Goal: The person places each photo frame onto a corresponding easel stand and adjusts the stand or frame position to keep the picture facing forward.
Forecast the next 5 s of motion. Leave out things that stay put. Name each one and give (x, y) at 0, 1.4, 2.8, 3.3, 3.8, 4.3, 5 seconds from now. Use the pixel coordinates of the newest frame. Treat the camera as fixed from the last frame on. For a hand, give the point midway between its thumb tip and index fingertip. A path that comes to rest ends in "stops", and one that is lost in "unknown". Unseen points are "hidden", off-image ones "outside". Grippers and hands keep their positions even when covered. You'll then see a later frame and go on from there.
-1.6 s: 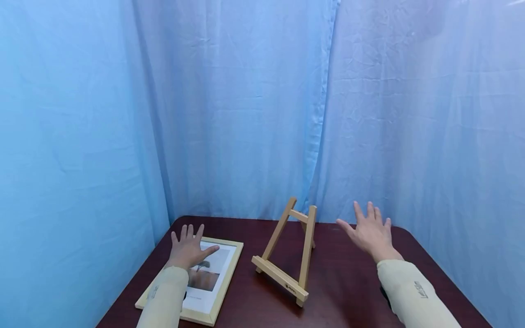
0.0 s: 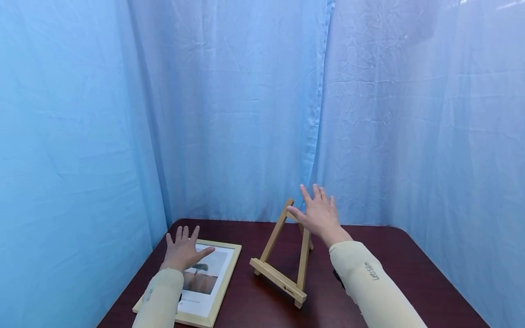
right hand: (298, 195) (252, 225) (237, 259) (235, 269) (235, 274) (233, 277) (224, 287)

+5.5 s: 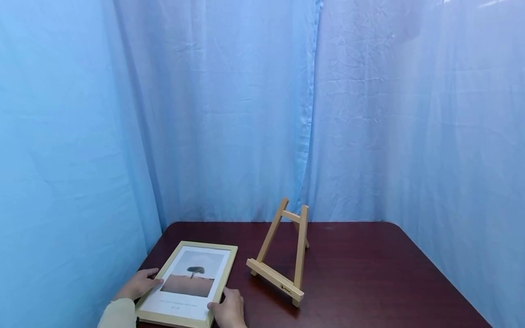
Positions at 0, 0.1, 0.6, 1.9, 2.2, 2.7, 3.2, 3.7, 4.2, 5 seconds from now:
wooden photo frame with tree picture: (189, 281) (189, 281) (190, 281) (200, 258) (202, 251) (206, 240) (213, 228) (217, 221) (223, 216) (232, 214)
left hand: (166, 273) (166, 274) (165, 276) (174, 256) (177, 249) (180, 239) (185, 228) (189, 220) (195, 214) (203, 210)
right hand: (217, 294) (219, 296) (219, 302) (236, 274) (239, 266) (243, 256) (250, 245) (254, 238) (259, 234) (265, 236)

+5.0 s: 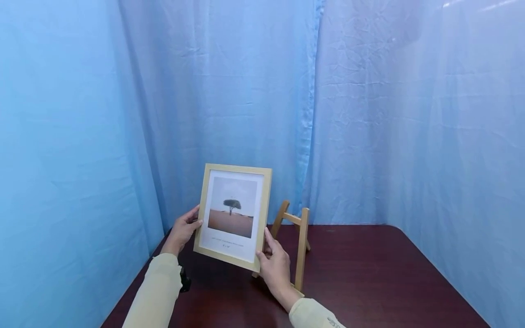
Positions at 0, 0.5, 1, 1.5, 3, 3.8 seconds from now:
wooden photo frame with tree picture: (233, 216) (237, 216) (241, 217) (249, 217) (265, 225) (271, 231)
left hand: (205, 212) (212, 210) (216, 209) (224, 208) (237, 212) (242, 218)
right hand: (266, 238) (268, 239) (271, 242) (278, 242) (295, 254) (303, 261)

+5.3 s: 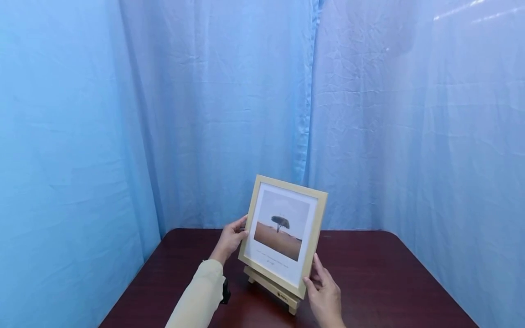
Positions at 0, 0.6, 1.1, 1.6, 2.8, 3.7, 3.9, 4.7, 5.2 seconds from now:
left hand: (252, 222) (255, 226) (256, 226) (255, 226) (251, 228) (250, 231) stops
right hand: (313, 264) (314, 268) (314, 270) (315, 267) (318, 256) (319, 250) stops

